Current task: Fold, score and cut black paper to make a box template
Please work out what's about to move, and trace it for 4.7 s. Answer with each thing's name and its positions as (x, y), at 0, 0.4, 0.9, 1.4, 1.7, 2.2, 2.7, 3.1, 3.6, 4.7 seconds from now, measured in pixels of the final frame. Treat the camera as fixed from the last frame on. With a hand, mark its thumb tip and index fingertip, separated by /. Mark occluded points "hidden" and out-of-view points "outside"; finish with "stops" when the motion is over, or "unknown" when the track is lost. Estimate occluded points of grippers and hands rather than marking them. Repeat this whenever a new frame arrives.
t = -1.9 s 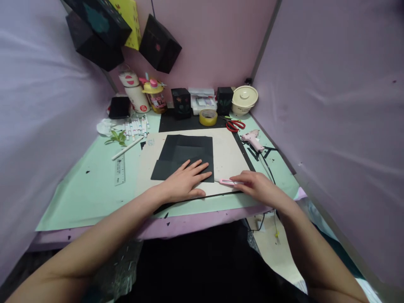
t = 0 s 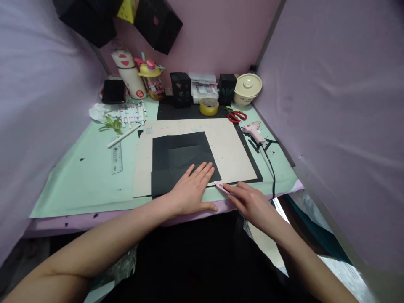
creased black paper sheet: (183, 160) (182, 161) (178, 153) (174, 152) (174, 152) (174, 152) (174, 152) (174, 152) (174, 154) (177, 150)
pink craft knife: (223, 189) (224, 190) (237, 195) (210, 202) (209, 200) (211, 198) (206, 199) (207, 198) (211, 194) (204, 191)
left hand: (219, 209)/(217, 169) (221, 208)/(216, 168) (193, 175)/(203, 168) (203, 166)/(204, 153) (202, 163)/(203, 154) (204, 166)/(203, 153) (205, 166)/(203, 154) (205, 166)/(203, 153) (205, 169)/(203, 154) (200, 176)/(204, 161)
right hand: (230, 196)/(220, 185) (229, 196)/(219, 186) (240, 200)/(232, 187) (220, 214)/(208, 195) (221, 213)/(209, 195) (221, 211)/(211, 192) (219, 214)/(208, 194) (219, 211)/(209, 192) (222, 210)/(213, 191) (221, 206)/(206, 188)

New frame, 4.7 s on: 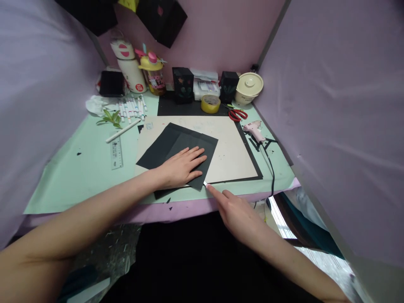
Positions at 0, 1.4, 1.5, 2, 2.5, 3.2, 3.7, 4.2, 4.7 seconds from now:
creased black paper sheet: (179, 147) (182, 147) (182, 147) (183, 147) (184, 153) (172, 153) (166, 139) (183, 114) (174, 125)
pink craft knife: (209, 188) (210, 184) (210, 184) (211, 184) (230, 127) (215, 113) stops
right hand: (223, 203)/(208, 185) (220, 195)/(204, 183) (219, 194)/(204, 183) (223, 194)/(206, 184) (233, 135)/(233, 126) (190, 144)/(197, 133) (196, 134)/(199, 134) (210, 121)/(213, 123) (203, 129)/(209, 119)

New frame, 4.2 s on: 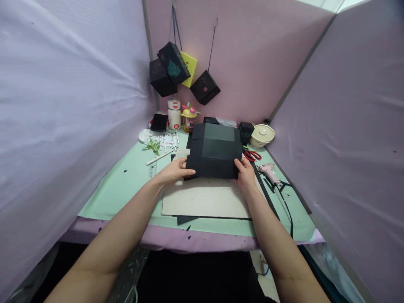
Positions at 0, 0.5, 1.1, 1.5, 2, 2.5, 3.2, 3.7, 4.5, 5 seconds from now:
creased black paper sheet: (214, 151) (205, 159) (208, 162) (204, 169) (209, 165) (222, 158) (223, 162) (218, 165) (244, 150) (218, 181)
left hand: (197, 172)/(198, 162) (186, 153)/(183, 153) (184, 155)/(181, 150) (179, 155)/(180, 156) (188, 162)/(186, 157) (185, 155)/(178, 150) (189, 160)/(189, 158) (186, 157)/(184, 158) (187, 156)/(183, 153) (183, 150)/(188, 157)
right hand: (235, 159)/(236, 161) (228, 165)/(232, 157) (231, 165)/(235, 155) (232, 172)/(232, 164) (234, 168)/(239, 166) (245, 147)/(243, 134) (261, 151)/(257, 140) (255, 152)/(255, 145) (274, 123)/(277, 116) (174, 162)/(176, 157)

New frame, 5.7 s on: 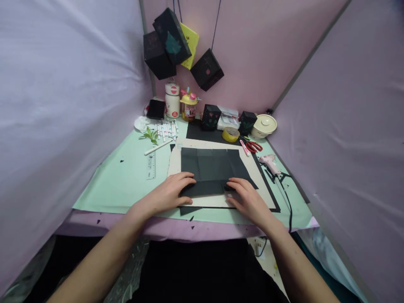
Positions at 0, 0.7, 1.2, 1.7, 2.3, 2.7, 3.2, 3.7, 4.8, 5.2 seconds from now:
left hand: (192, 201)/(198, 184) (232, 198)/(230, 191) (231, 191)/(226, 191) (229, 188)/(225, 191) (228, 184)/(221, 187) (227, 184)/(220, 187) (225, 184)/(219, 187) (226, 199)/(229, 190) (224, 186)/(223, 190) (226, 187)/(223, 191)
right hand: (230, 197)/(224, 185) (253, 193)/(249, 184) (240, 192)/(237, 187) (238, 188)/(236, 190) (234, 185)/(238, 188) (235, 186)/(238, 189) (235, 186)/(238, 189) (236, 187)/(236, 188) (236, 186)/(237, 190) (234, 188)/(236, 191)

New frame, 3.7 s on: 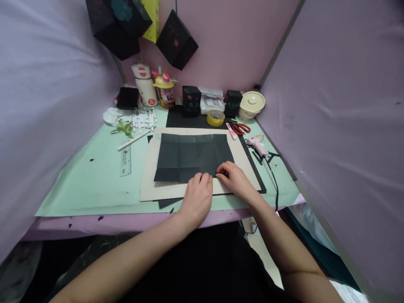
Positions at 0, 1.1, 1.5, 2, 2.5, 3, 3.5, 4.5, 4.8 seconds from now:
left hand: (207, 188)/(211, 178) (205, 175)/(205, 179) (207, 176)/(205, 180) (204, 174)/(204, 178) (205, 175)/(202, 176) (203, 175)/(205, 175) (207, 184)/(205, 187) (207, 188)/(211, 182) (208, 187)/(211, 182)
right hand: (219, 175)/(218, 176) (218, 174)/(219, 178) (217, 176)/(218, 179) (217, 175)/(220, 178) (216, 176)/(220, 179) (219, 176)/(218, 177) (216, 180)/(211, 180) (230, 184)/(219, 183) (227, 185)/(216, 182)

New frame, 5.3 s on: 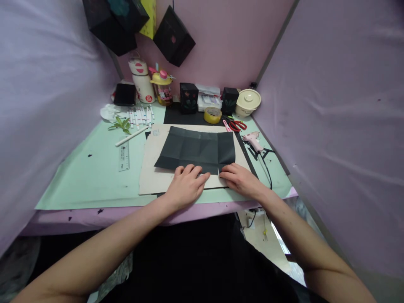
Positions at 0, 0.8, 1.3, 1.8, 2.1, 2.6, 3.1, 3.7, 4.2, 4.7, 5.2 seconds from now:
creased black paper sheet: (197, 150) (196, 150) (196, 151) (196, 150) (196, 150) (195, 150) (195, 151) (194, 154) (194, 164) (196, 160) (196, 159)
left hand: (204, 182)/(209, 176) (199, 179)/(198, 178) (198, 177)/(199, 175) (202, 181)/(204, 176) (202, 181)/(205, 175) (202, 182)/(205, 175) (197, 182)/(198, 178) (190, 183)/(191, 175) (184, 193)/(187, 190) (185, 184)/(184, 186) (184, 182)/(183, 186)
right hand: (225, 178)/(217, 179) (221, 179)/(215, 178) (221, 179)/(215, 178) (215, 179)/(210, 178) (223, 178)/(217, 178) (224, 180)/(217, 175) (217, 181)/(209, 176) (212, 181)/(207, 175) (201, 194)/(199, 191) (199, 185)/(198, 183) (197, 183)/(198, 185)

